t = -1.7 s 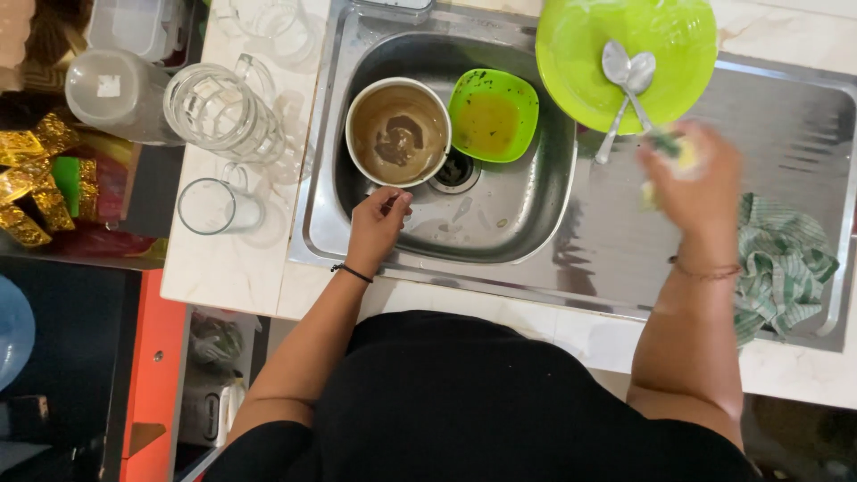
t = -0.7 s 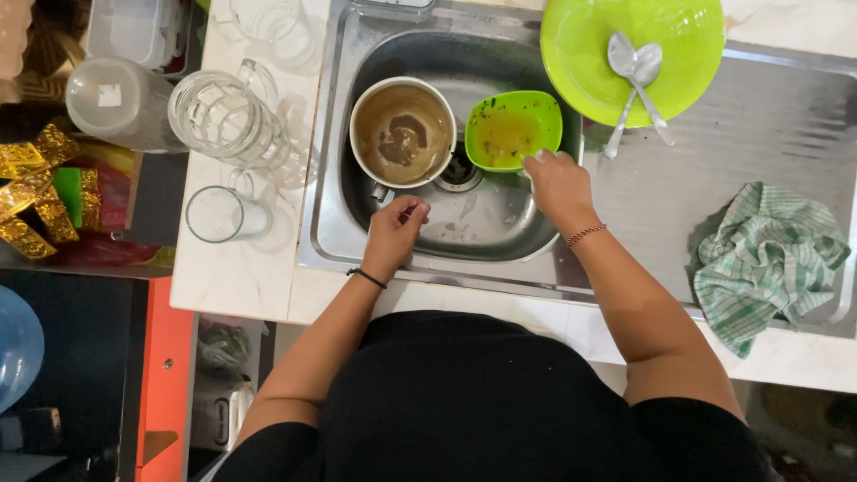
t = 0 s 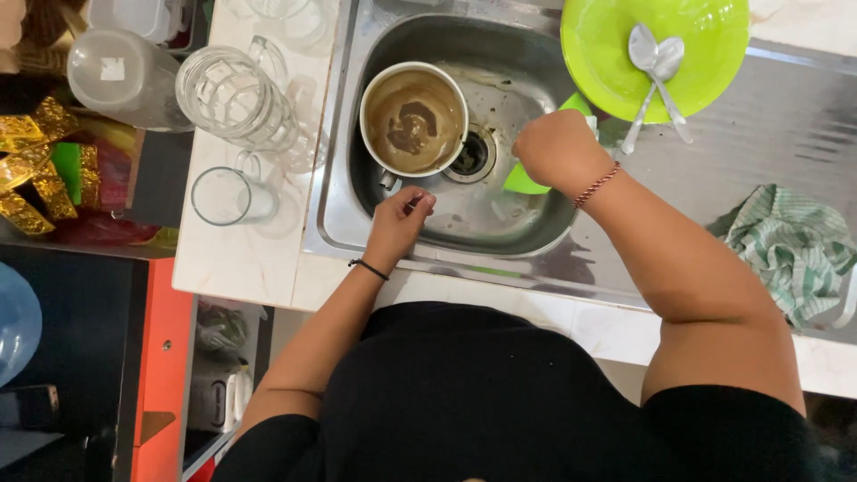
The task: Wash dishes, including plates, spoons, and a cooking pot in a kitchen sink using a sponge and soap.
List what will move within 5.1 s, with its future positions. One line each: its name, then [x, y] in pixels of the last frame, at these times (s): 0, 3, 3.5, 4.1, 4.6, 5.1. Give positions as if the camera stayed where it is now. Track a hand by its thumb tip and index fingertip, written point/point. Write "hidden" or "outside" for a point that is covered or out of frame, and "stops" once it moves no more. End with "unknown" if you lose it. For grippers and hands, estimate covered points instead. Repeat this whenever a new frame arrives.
small green square bowl: [546, 150] [517, 151] [519, 158] [485, 144] [487, 156] [435, 182]
yellow and green sponge: hidden hidden hidden outside [630, 168] [531, 206]
left hand: [431, 199]/[431, 202] [465, 146]/[483, 153] [465, 153]/[475, 153] [435, 161]/[439, 109] [448, 190]/[462, 135] [389, 209]/[381, 166]
right hand: [538, 155]/[530, 160] outside unknown

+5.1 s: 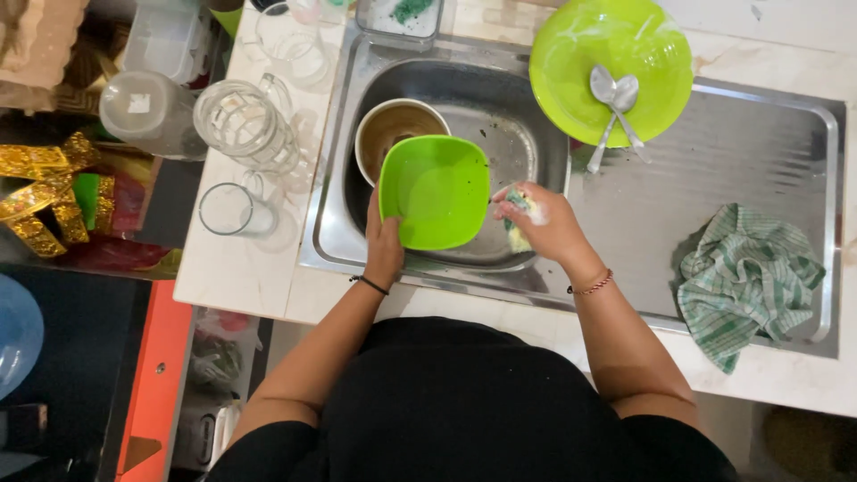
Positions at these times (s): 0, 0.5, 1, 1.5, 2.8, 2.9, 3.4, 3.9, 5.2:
small green square bowl: [434, 191] [410, 211] [412, 223] [407, 215] [413, 194] [412, 192] [410, 189] [421, 172] [426, 159]
yellow and green sponge: [520, 216] [406, 16] [386, 19] outside [420, 193] [420, 188] [420, 217] [426, 208] [445, 190]
left hand: [392, 217]/[387, 180] [377, 244]/[361, 211] [374, 254]/[361, 213] [374, 246]/[359, 207] [386, 225]/[370, 187] [383, 222]/[368, 184] [373, 208]/[363, 179] [379, 179]/[374, 151] [397, 170]/[382, 147]
right hand: [502, 206]/[499, 197] outside [385, 18]/outside outside [426, 223]/[411, 192] [421, 227]/[411, 198] [416, 264]/[406, 216] [432, 245]/[412, 211] [451, 210]/[433, 196]

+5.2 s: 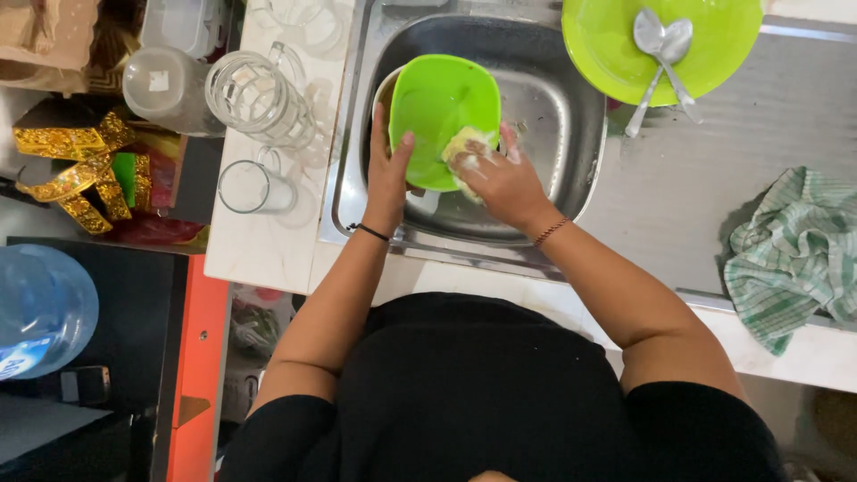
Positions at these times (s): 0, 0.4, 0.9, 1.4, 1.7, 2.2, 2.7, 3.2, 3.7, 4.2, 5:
small green square bowl: [445, 120] [438, 126] [440, 135] [441, 141] [452, 115] [447, 133] [459, 154] [459, 153] [464, 167] [483, 181] [475, 183]
yellow and green sponge: [466, 154] [466, 146] [464, 165] [478, 152] [469, 167] [433, 188] [459, 134] [460, 156] [469, 145] [436, 152] [435, 145]
left hand: [412, 135]/[396, 109] [395, 143]/[392, 119] [395, 141]/[396, 119] [392, 135]/[401, 121] [417, 148]/[400, 121] [398, 145]/[389, 110] [413, 162]/[410, 132] [413, 160]/[408, 131] [420, 167]/[415, 133] [439, 191]/[438, 150] [430, 185]/[431, 156]
right hand: [473, 175]/[454, 161] [467, 180]/[442, 160] [483, 184]/[459, 165] [488, 184]/[466, 175] [481, 184]/[460, 174] [457, 219]/[438, 178] [452, 188]/[438, 154] [463, 188]/[451, 161] [469, 178]/[452, 134] [456, 154]/[452, 128] [450, 155]/[445, 131]

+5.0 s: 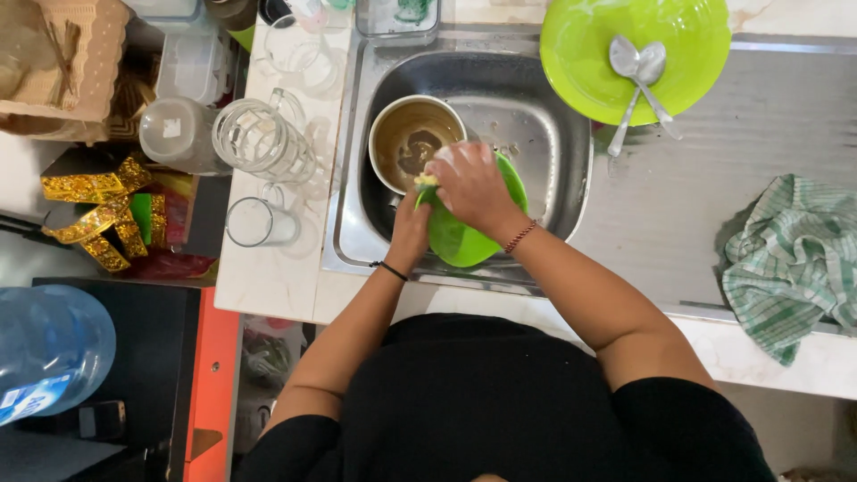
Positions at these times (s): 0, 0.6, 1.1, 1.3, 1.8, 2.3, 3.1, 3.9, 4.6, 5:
small green square bowl: [471, 210] [421, 176] [455, 192] [453, 194] [435, 190] [437, 179] [445, 181] [450, 184] [467, 205] [474, 231]
yellow and green sponge: [428, 177] [488, 195] [432, 194] [435, 197] [440, 212] [428, 220] [426, 231] [431, 206] [471, 201] [500, 197]
left hand: [429, 214]/[429, 187] [381, 198]/[372, 167] [400, 192]/[414, 174] [398, 193]/[414, 180] [394, 191]/[399, 171] [394, 188]/[393, 166] [398, 185]/[401, 162] [396, 183]/[411, 168] [402, 184]/[415, 172] [429, 242]/[437, 234]
right hand: [443, 185]/[437, 163] [479, 198]/[486, 186] [438, 228]/[423, 200] [442, 216]/[435, 185] [453, 230]/[448, 198] [438, 241]/[429, 215] [449, 252]/[432, 228] [445, 218]/[432, 201] [471, 265]/[464, 247] [502, 241]/[496, 213]

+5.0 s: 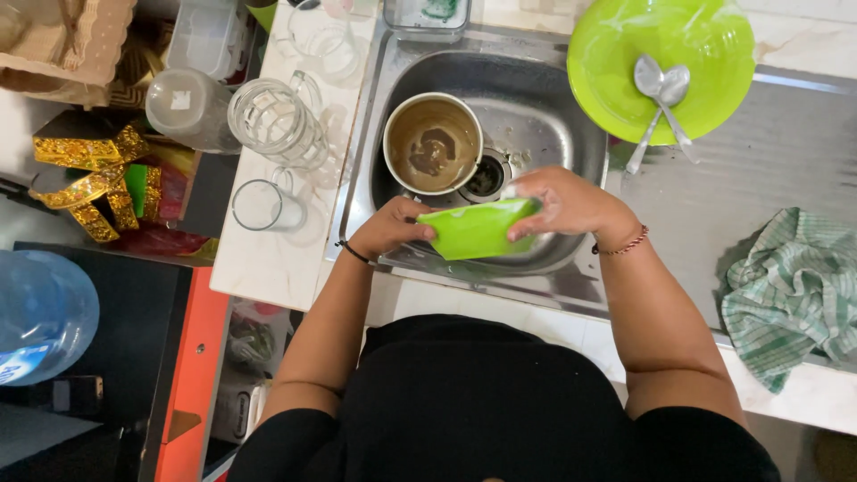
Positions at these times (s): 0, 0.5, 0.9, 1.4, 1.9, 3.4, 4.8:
small green square bowl: [479, 228] [469, 179] [468, 178] [460, 201] [454, 207] [463, 204] [448, 165]
yellow and green sponge: [512, 195] [440, 190] [446, 178] [482, 153] [459, 172] [508, 176] [510, 165]
left hand: [431, 234]/[439, 227] [429, 188]/[443, 195] [427, 189]/[437, 202] [432, 198]/[437, 214] [423, 198]/[428, 217] [432, 227]/[440, 216] [405, 186]/[423, 166]
right hand: [510, 241]/[506, 212] [448, 200]/[452, 172] [449, 202]/[439, 184] [471, 168]/[464, 155] [457, 167]/[456, 159] [491, 147]/[485, 157] [515, 141]/[495, 136]

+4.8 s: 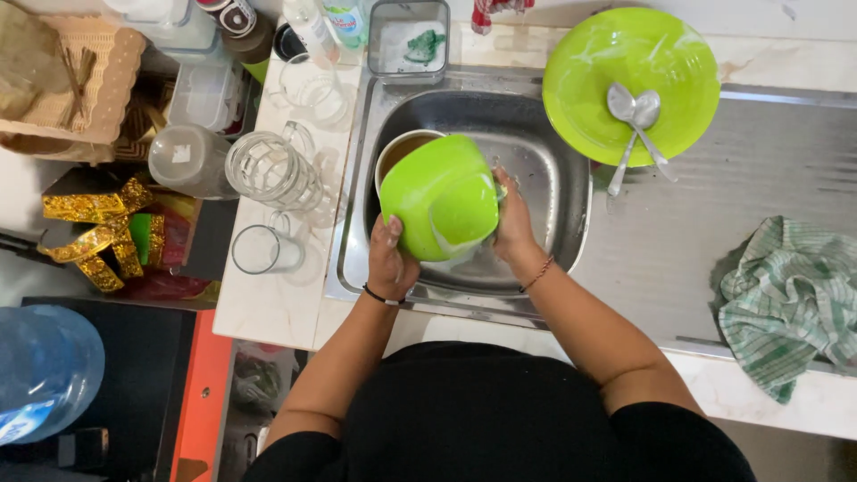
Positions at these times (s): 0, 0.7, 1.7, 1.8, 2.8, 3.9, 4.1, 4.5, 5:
small green square bowl: [439, 197] [433, 208] [432, 203] [429, 205] [441, 203] [648, 64] [646, 64] [647, 63] [656, 58]
yellow and green sponge: [499, 193] [506, 194] [456, 233] [464, 223] [495, 191] [484, 225] [488, 223] [485, 218] [486, 195]
left hand: [398, 219]/[416, 199] [403, 215]/[418, 201] [396, 209]/[414, 195] [391, 209]/[409, 195] [402, 215]/[413, 202] [624, 127]/[632, 110] [619, 132]/[629, 110] [612, 136]/[624, 105] [444, 215]/[444, 192]
right hand: [503, 171]/[483, 167] [441, 222]/[446, 175] [454, 249]/[452, 223] [463, 240]/[462, 217] [502, 199]/[496, 188] [496, 207]/[485, 200] [498, 204]/[486, 196] [495, 201]/[479, 198] [491, 197]/[489, 191]

